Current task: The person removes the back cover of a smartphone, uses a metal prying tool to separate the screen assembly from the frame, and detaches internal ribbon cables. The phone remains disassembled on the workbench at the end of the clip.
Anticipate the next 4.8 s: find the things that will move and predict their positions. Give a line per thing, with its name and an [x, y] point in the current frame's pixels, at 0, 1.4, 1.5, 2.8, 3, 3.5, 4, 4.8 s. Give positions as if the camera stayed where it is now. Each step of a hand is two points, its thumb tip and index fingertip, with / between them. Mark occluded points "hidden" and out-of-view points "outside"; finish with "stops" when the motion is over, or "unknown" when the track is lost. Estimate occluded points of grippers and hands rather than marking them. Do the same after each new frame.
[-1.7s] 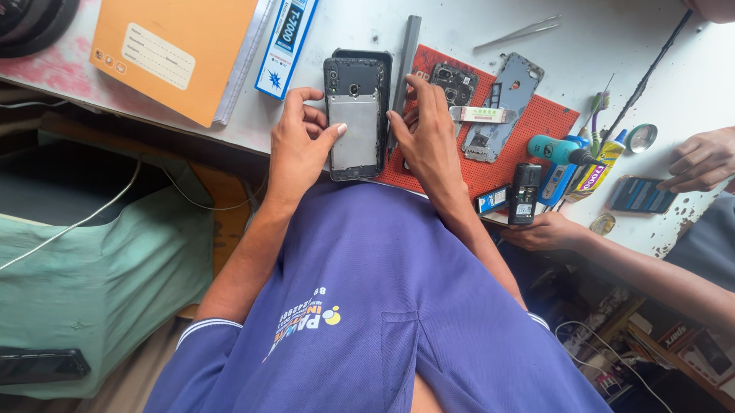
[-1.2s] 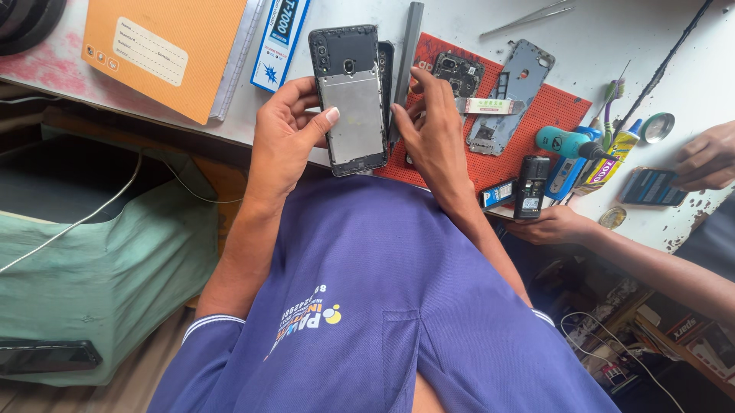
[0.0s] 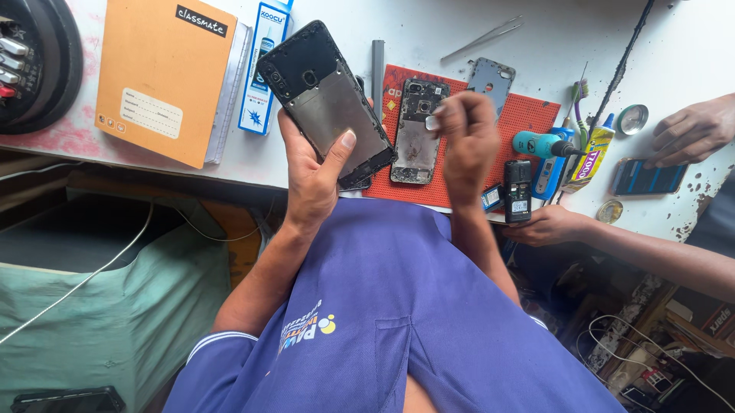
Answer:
black smartphone with exposed silver back: [327, 106] [402, 96] [407, 95] [391, 138] stops
left hand: [350, 135]/[312, 90] [369, 157]/[362, 110] [364, 154]/[358, 114] [356, 106]/[359, 81] [354, 105]/[353, 77] [357, 109]/[353, 76] [353, 109]/[351, 73] [352, 106]/[351, 73]
right hand: [451, 103]/[448, 103] [413, 117]/[407, 87] [420, 112]/[409, 86] [397, 151]/[403, 82] [394, 155]/[402, 84] stops

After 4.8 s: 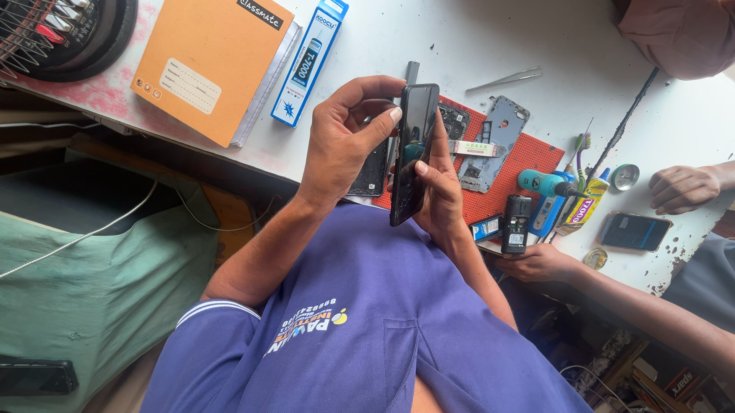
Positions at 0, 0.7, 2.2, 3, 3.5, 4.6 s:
black smartphone with exposed silver back: [413, 154] [413, 153] [406, 165] [412, 174] [412, 173] [410, 161]
left hand: [396, 113]/[401, 85] [395, 114]/[400, 87] [381, 127]/[390, 98] [390, 148]/[395, 110] [386, 148]/[391, 111] [374, 125]/[384, 97]
right hand: [414, 167]/[433, 105] [415, 170]/[437, 107] [413, 181]/[437, 119] [423, 187]/[426, 122] [423, 189]/[445, 125] [411, 184]/[452, 118]

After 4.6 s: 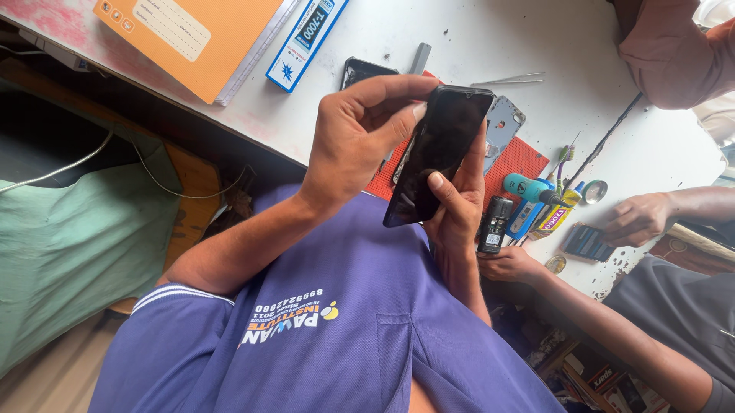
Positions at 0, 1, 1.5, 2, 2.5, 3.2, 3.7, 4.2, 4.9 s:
black smartphone with exposed silver back: [439, 155] [399, 151] [438, 153] [454, 147] [515, 112] [516, 116] [448, 141] [428, 159] [441, 187]
left hand: [419, 110]/[435, 82] [360, 110]/[375, 88] [351, 120]/[369, 105] [370, 121]/[384, 104] [447, 153]/[459, 134] [441, 147]/[453, 134] [436, 121]/[443, 95] [425, 103]/[441, 78] [408, 154]/[428, 138]
right hand: [430, 178]/[479, 116] [394, 165]/[431, 110] [435, 164]/[474, 117] [450, 162]/[492, 115] [508, 130]/[516, 101] [505, 135]/[522, 110] [443, 164]/[467, 120] [429, 179]/[440, 133] [446, 204]/[440, 167]

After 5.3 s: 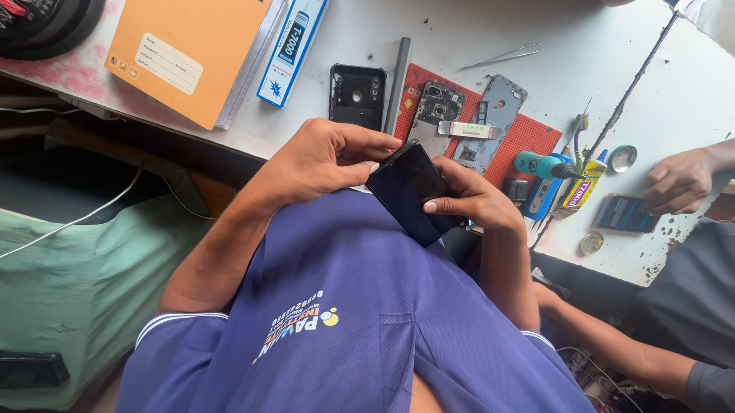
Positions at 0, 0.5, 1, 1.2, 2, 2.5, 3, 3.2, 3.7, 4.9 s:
black smartphone with exposed silver back: [415, 192] [404, 199] [406, 209] [430, 212] [418, 199] [408, 188] [413, 170] [413, 172] [409, 182] [408, 176]
left hand: [371, 169]/[395, 141] [373, 170]/[406, 140] [366, 172]/[378, 170] [373, 187]/[386, 185] [375, 183]/[385, 179] [389, 155]/[395, 151] [395, 148]/[400, 143] [395, 138]/[400, 134] [393, 121]/[410, 111] [372, 132]/[402, 108]
right hand: [429, 209]/[418, 174] [419, 216]/[407, 187] [425, 219]/[419, 191] [443, 198]/[460, 172] [422, 145]/[427, 135] [412, 134]/[412, 111] [449, 127]/[440, 112] [441, 128]/[432, 114] [429, 134]/[418, 118] [410, 168]/[409, 138]

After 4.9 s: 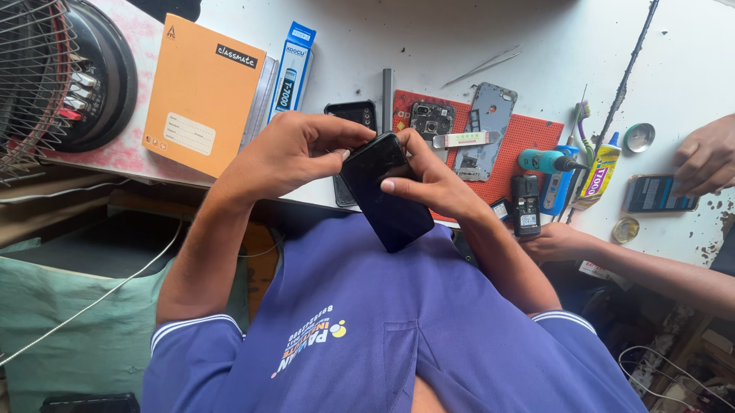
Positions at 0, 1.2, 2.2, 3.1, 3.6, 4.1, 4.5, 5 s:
black smartphone with exposed silver back: [387, 192] [408, 183] [426, 183] [431, 195] [365, 130] [341, 126] [342, 126] [347, 116]
left hand: [342, 160]/[366, 133] [353, 179]/[372, 146] [361, 165]/[373, 152] [361, 201]/[382, 186] [369, 177]/[377, 123] [325, 164]/[362, 124] [327, 163]/[364, 119] [376, 157]/[342, 105]
right hand: [389, 184]/[387, 156] [441, 168]/[434, 152] [448, 164]/[461, 139] [442, 173]/[447, 138] [420, 129]/[391, 112] [379, 199]/[375, 172] [393, 186]/[390, 170] [391, 183]/[381, 146]

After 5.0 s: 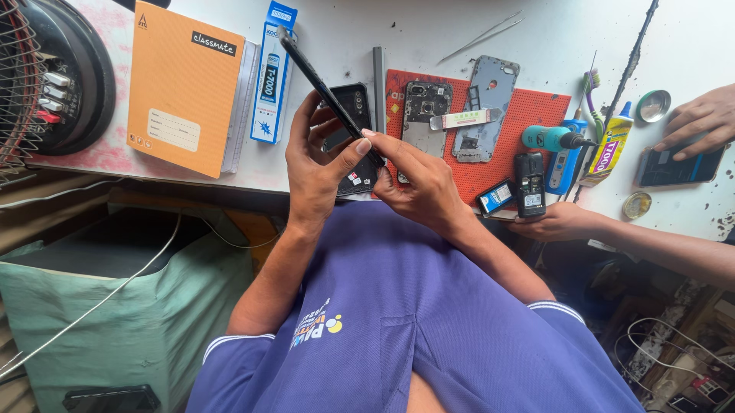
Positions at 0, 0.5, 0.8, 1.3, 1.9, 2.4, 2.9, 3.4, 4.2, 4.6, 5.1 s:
black smartphone with exposed silver back: [332, 101] [328, 105] [329, 107] [327, 108] [333, 112] [366, 145] [366, 156] [379, 150] [360, 141] [361, 151] [380, 175]
left hand: [366, 143]/[327, 90] [351, 136]/[332, 102] [343, 136]/[342, 110] [340, 134]/[343, 113] [339, 138]/[342, 114] [376, 191]/[348, 122] [364, 196]/[339, 111] [383, 191]/[357, 111] [370, 185]/[333, 111] [361, 189]/[336, 118] [363, 210]/[359, 143]
right hand: [384, 170]/[370, 132] [383, 163]/[369, 133] [382, 167]/[362, 133] [377, 163]/[362, 132] [379, 158]/[371, 127] [365, 159]/[362, 93] [365, 159]/[361, 93] [380, 157]/[378, 92] [404, 136]/[392, 109] [404, 145]/[393, 121] [413, 161]/[398, 149]

